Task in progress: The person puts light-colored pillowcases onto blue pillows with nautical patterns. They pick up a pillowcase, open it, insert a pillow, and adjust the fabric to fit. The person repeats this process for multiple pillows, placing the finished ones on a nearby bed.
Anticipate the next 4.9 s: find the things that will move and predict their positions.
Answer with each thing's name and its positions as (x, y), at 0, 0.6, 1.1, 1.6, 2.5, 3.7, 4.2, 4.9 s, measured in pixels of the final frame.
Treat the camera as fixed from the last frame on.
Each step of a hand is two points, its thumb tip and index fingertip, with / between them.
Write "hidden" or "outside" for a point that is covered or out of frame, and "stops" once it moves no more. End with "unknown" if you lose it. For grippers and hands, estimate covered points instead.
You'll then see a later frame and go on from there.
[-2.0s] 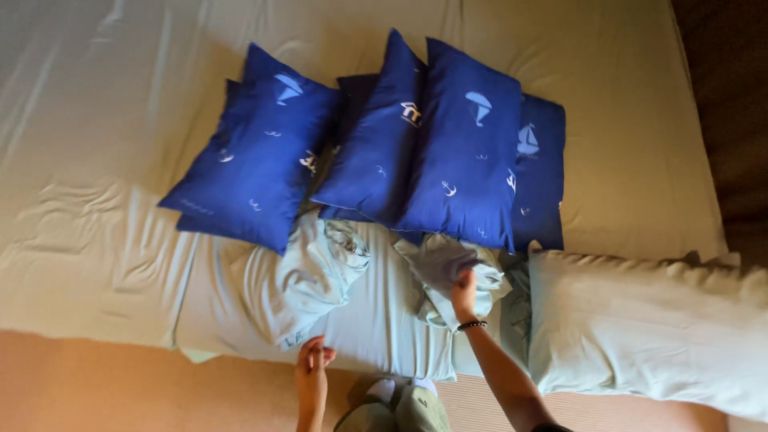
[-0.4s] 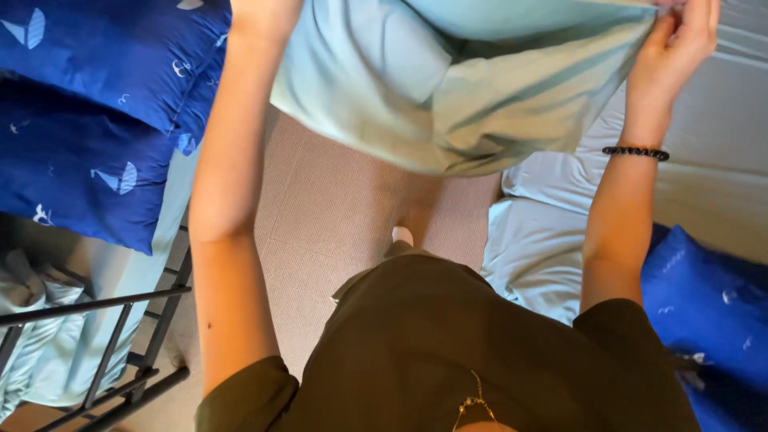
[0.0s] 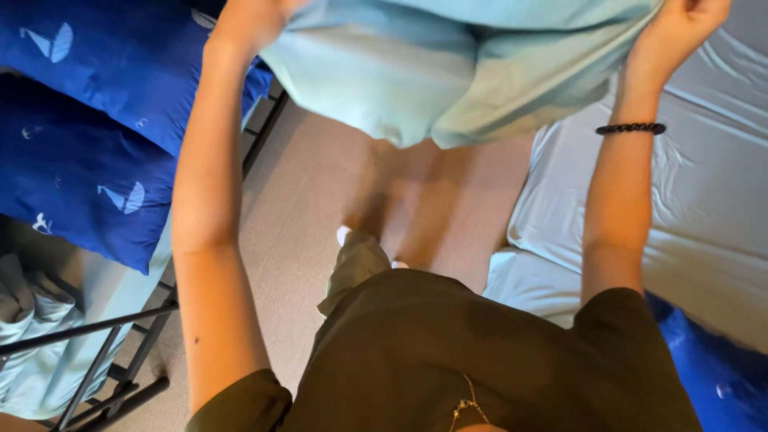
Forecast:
light green pillowcase: (450, 66) (376, 58) (291, 49) (332, 57) (347, 30) (321, 121) (310, 106) (310, 115)

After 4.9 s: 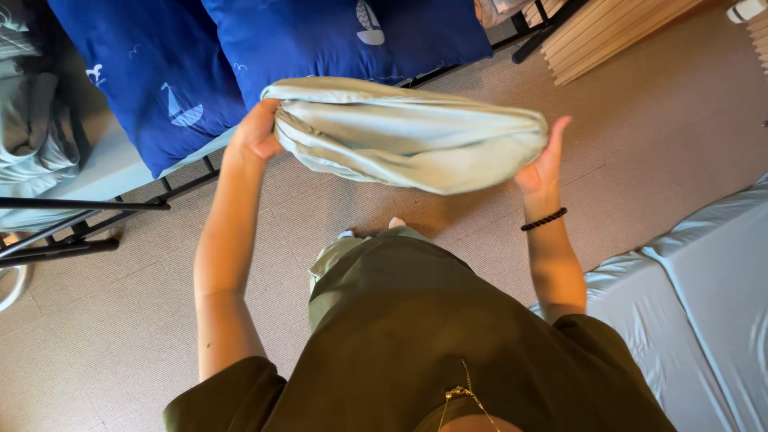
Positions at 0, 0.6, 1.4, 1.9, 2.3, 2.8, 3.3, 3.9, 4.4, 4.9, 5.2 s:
light green pillowcase: (406, 134) (404, 142) (406, 138) (385, 137) (421, 148) (434, 145) (410, 137) (444, 147) (414, 137) (422, 123) (410, 125)
left hand: (284, 90)/(307, 85) (323, 85)/(338, 89) (318, 79)/(337, 79) (297, 97)/(300, 79) (298, 123)/(295, 104) (350, 143)/(348, 117) (316, 92)/(329, 92) (334, 155)/(321, 147) (332, 114)/(354, 112) (288, 107)/(278, 91) (317, 91)/(328, 83)
right hand: (551, 118)/(506, 112) (487, 153)/(479, 143) (509, 127)/(486, 125) (466, 179)/(464, 162) (526, 149)/(502, 133) (533, 142)/(526, 128) (489, 179)/(493, 138) (537, 132)/(514, 114) (494, 146)/(488, 131) (525, 144)/(518, 111) (500, 147)/(497, 129)

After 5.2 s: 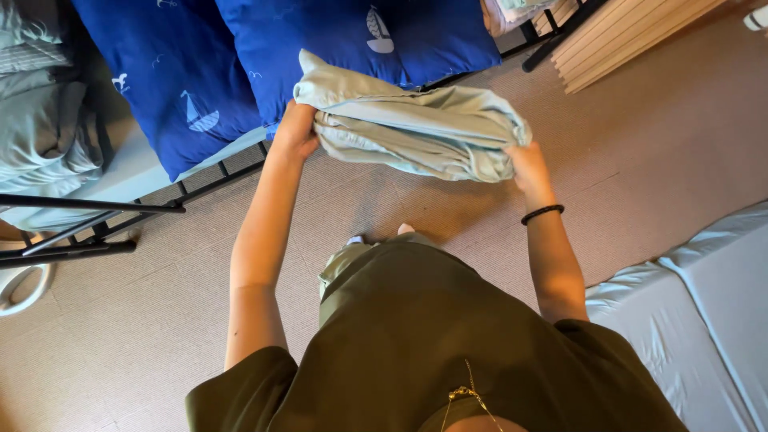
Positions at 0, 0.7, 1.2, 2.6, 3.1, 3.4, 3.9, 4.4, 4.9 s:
light green pillowcase: (412, 126) (398, 122) (416, 151) (439, 146) (299, 232) (254, 318) (223, 390) (237, 374) outside
blue nautical pillow: (318, 34) (318, 34) (318, 34) (318, 34) (318, 34) (318, 34) (247, 77) (204, 130) (357, 280)
left hand: (321, 93)/(332, 85) (293, 84)/(303, 78) (293, 109)/(287, 100) (444, 159)/(445, 119) (248, 256)/(231, 233) (228, 357)/(200, 350) (213, 421)/(185, 430) (224, 421)/outside outside
right hand: (500, 146)/(497, 129) (494, 150)/(501, 131) (528, 175)/(514, 132) (448, 145)/(460, 100) (395, 189)/(387, 175) (363, 153)/(362, 118) (356, 148)/(325, 139) (341, 109)/(336, 106) (384, 104)/(390, 85)

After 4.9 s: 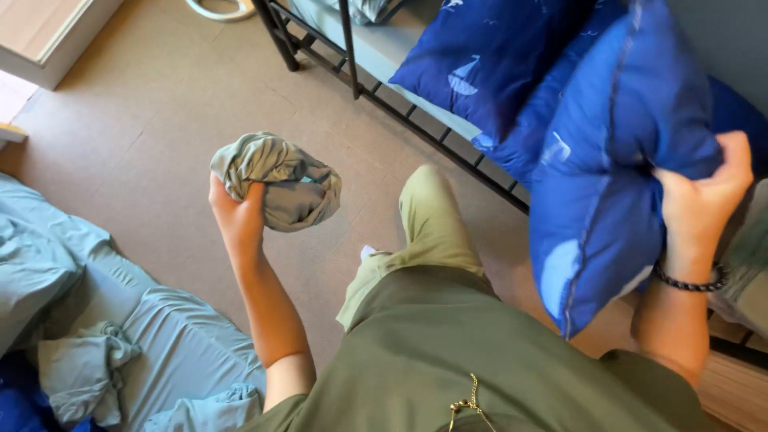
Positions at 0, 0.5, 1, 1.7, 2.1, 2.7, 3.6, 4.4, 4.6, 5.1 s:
light green pillowcase: (278, 180) (236, 191) (203, 151) (254, 133) (273, 124) (299, 146) (286, 116) (287, 132) (302, 136) (304, 146)
blue nautical pillow: (618, 168) (423, 242) (385, 238) (396, 203) (399, 204) (393, 203) (338, 202) (345, 214) (354, 209) (353, 203)
left hand: (257, 176)/(243, 154) (201, 182)/(178, 161) (155, 171)/(104, 140) (224, 238)/(229, 220) (244, 205)/(214, 219) (306, 259)/(284, 243) (243, 228)/(239, 221) (241, 236)/(236, 232) (253, 233)/(247, 225) (279, 252)/(273, 238)
right hand: (653, 167)/(679, 163) (370, 151)/(390, 136) (288, 155)/(268, 143) (300, 43)/(293, 48) (316, 61)/(316, 45) (336, 70)/(314, 66) (359, 49)/(334, 39) (372, 81)/(367, 65) (375, 87)/(366, 77) (381, 96)/(376, 93)

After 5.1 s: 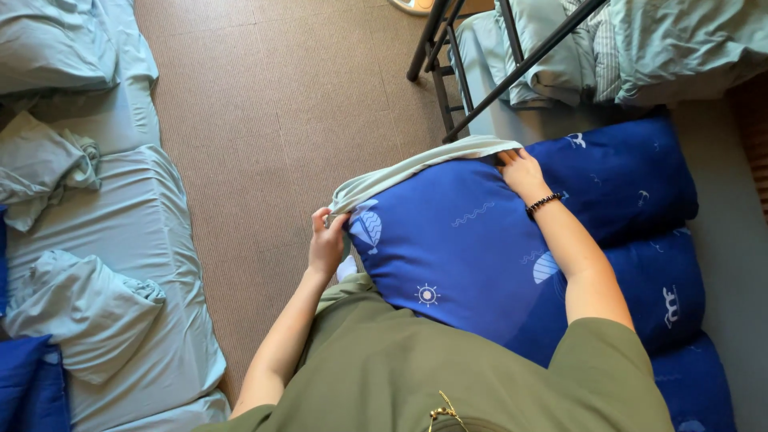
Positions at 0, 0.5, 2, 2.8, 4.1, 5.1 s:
light green pillowcase: (420, 164) (411, 161) (401, 182) (418, 178) (420, 167) (426, 184)
blue nautical pillow: (468, 252) (461, 257) (479, 261) (488, 262) (503, 272) (498, 272)
left hand: (338, 230)/(345, 216) (333, 229)/(326, 223) (357, 288)/(353, 283) (471, 186)/(445, 174) (538, 168)/(530, 165) (385, 252)/(375, 242)
right hand: (502, 172)/(497, 167) (497, 172)/(495, 162) (500, 169)/(502, 163) (487, 158)/(488, 131) (503, 200)/(501, 190) (514, 190)/(515, 182)

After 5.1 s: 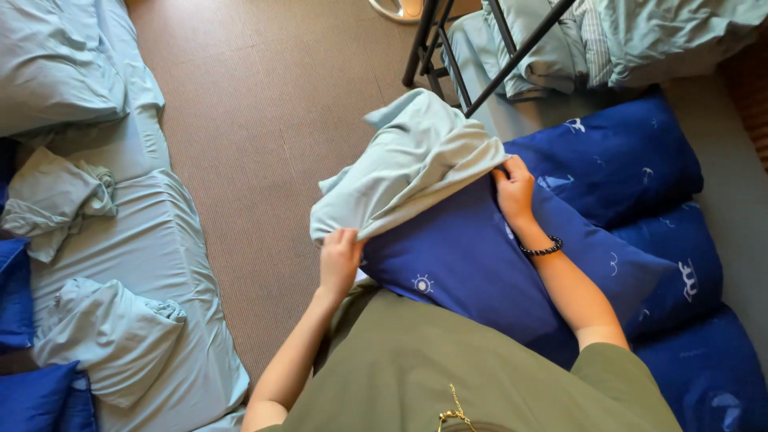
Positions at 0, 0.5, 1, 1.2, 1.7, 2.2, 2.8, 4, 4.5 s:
light green pillowcase: (406, 166) (410, 144) (438, 165) (430, 174) (404, 173) (398, 160) (398, 182) (362, 148) (380, 201)
blue nautical pillow: (486, 246) (495, 232) (507, 240) (508, 251) (504, 246) (501, 249) (498, 246) (503, 227) (499, 236)
left hand: (371, 237)/(361, 228) (384, 246)/(381, 232) (404, 262)/(409, 249) (431, 283)/(440, 279) (441, 141)/(430, 132) (462, 169)/(468, 171) (435, 143)/(424, 145) (424, 216)/(405, 191) (436, 256)/(438, 238)
right hand: (494, 163)/(495, 155) (539, 127)/(537, 120) (550, 136)/(553, 128) (547, 130)/(547, 123) (482, 150)/(483, 141) (467, 166)/(468, 150) (496, 194)/(499, 187) (455, 268)/(448, 256) (537, 215)/(552, 193)

